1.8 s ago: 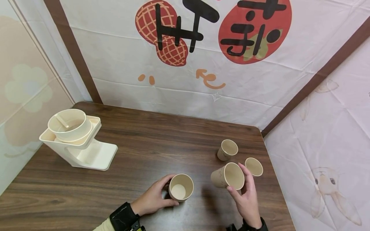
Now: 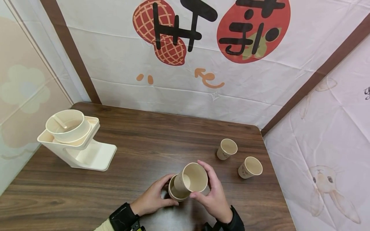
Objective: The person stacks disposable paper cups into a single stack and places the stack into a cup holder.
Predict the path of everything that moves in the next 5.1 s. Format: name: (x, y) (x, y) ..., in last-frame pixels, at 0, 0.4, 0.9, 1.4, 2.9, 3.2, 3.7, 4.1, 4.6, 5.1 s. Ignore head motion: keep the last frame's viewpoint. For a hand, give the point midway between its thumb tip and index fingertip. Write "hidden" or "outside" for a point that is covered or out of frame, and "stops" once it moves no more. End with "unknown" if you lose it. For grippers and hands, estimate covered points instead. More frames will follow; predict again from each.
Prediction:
brown paper cup: (192, 179) (188, 180) (186, 182) (185, 184) (182, 185) stops
right hand: (187, 176) (182, 177) (178, 180) (177, 180) (173, 184) stops

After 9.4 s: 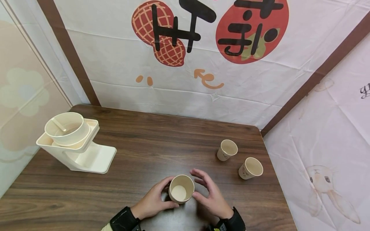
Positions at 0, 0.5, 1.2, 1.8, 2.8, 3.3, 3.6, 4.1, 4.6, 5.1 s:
right hand: (185, 181) (206, 169) (243, 159) (255, 159) (250, 162) (248, 164) (248, 165) stops

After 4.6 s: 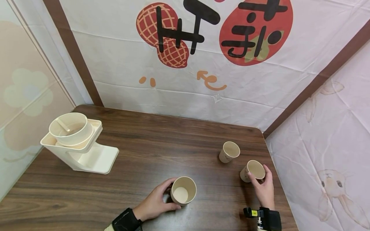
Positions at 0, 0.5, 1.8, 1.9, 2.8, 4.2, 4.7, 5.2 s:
brown paper cup: (253, 171) (252, 172) (250, 169) (250, 168) (243, 166) (221, 168) (209, 172) (199, 178)
right hand: (249, 168) (248, 168) (249, 165) (249, 165) (242, 163) (219, 166) (206, 170) (195, 176)

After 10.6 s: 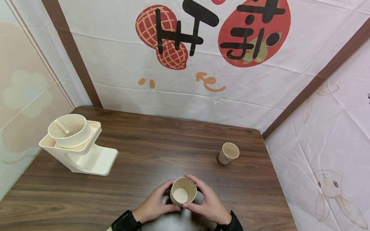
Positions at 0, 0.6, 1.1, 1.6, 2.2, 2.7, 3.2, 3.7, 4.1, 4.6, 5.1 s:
right hand: (176, 189) (177, 189) (177, 188) (177, 189) (177, 188) (179, 186) (191, 173) (204, 160) (212, 153) (223, 146) (228, 144)

